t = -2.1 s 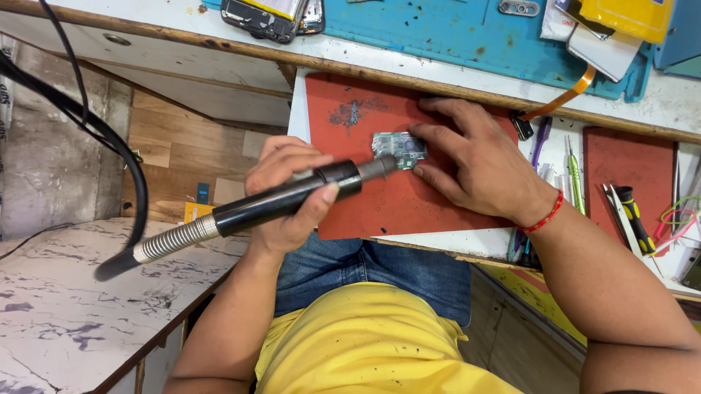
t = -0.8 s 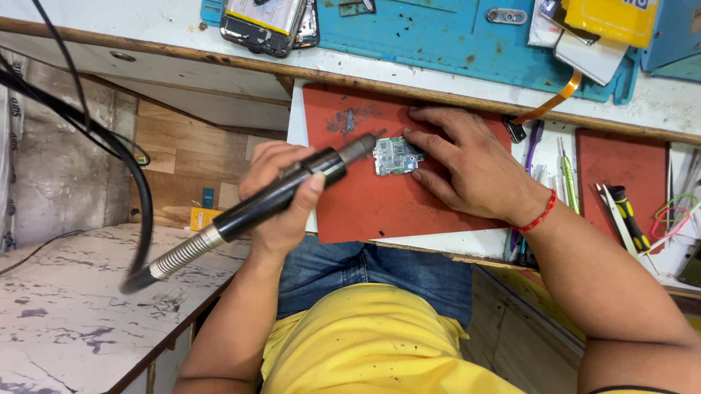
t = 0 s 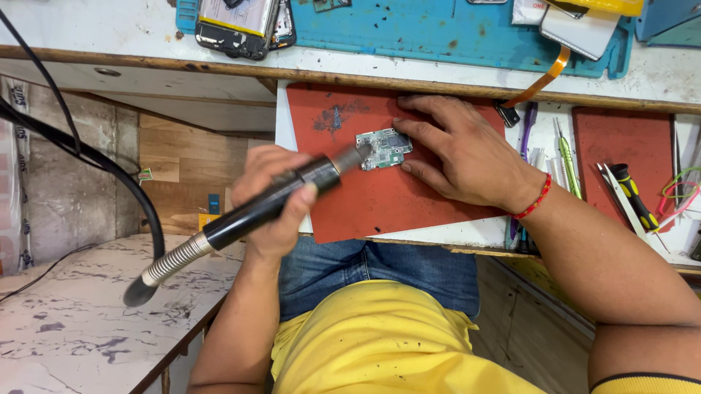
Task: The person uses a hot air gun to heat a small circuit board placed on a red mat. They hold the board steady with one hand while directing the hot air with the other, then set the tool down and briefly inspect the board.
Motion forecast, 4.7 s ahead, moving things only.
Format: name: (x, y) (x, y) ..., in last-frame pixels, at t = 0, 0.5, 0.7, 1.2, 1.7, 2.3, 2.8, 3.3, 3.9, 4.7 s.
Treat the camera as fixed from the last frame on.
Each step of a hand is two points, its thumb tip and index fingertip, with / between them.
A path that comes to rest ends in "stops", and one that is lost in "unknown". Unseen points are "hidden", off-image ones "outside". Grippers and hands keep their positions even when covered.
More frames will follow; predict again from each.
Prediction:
black hot air gun with metal nozzle: (266, 206) (277, 215) (275, 211) (276, 213) (278, 216) (268, 207) (266, 209) (268, 214) (265, 210) (276, 212)
left hand: (319, 192)/(308, 166) (332, 203)/(321, 170) (330, 205)/(319, 174) (330, 201)/(319, 170) (335, 203)/(323, 170) (329, 196)/(313, 167) (326, 193)/(317, 162) (320, 193)/(308, 163) (321, 194)/(308, 166) (331, 197)/(317, 165)
right hand: (412, 170)/(397, 124) (412, 160)/(400, 125) (415, 159)/(402, 127) (412, 159)/(400, 126) (409, 160)/(396, 125) (415, 154)/(402, 118) (411, 161)/(397, 112) (409, 161)/(400, 115) (412, 161)/(403, 114) (419, 161)/(402, 120)

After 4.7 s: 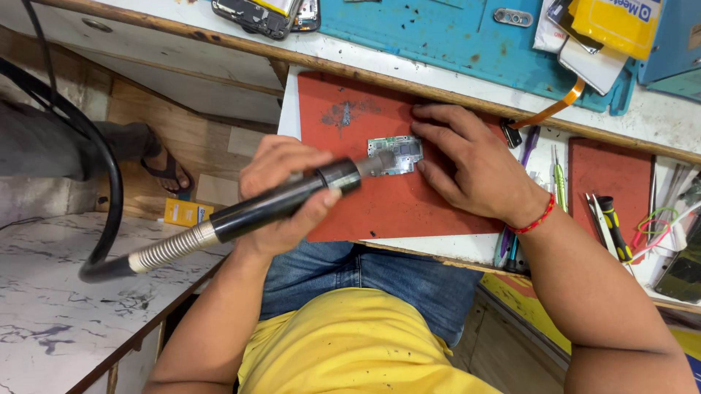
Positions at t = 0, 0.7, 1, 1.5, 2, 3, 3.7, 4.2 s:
black hot air gun with metal nozzle: (276, 204) (282, 175) (286, 126) (290, 129) (299, 102) (303, 145) (276, 172) (285, 202)
left hand: (336, 195)/(324, 160) (343, 160)/(337, 136) (339, 135)/(342, 119) (347, 137)/(350, 114) (350, 112)/(363, 91) (366, 148)/(365, 125) (337, 175)/(329, 144) (356, 196)/(345, 161)
right hand: (421, 170)/(412, 127) (425, 167)/(422, 131) (427, 171)/(424, 135) (426, 178)/(423, 143) (428, 177)/(425, 145) (429, 173)/(425, 138) (423, 176)/(418, 139) (398, 210)/(400, 146)

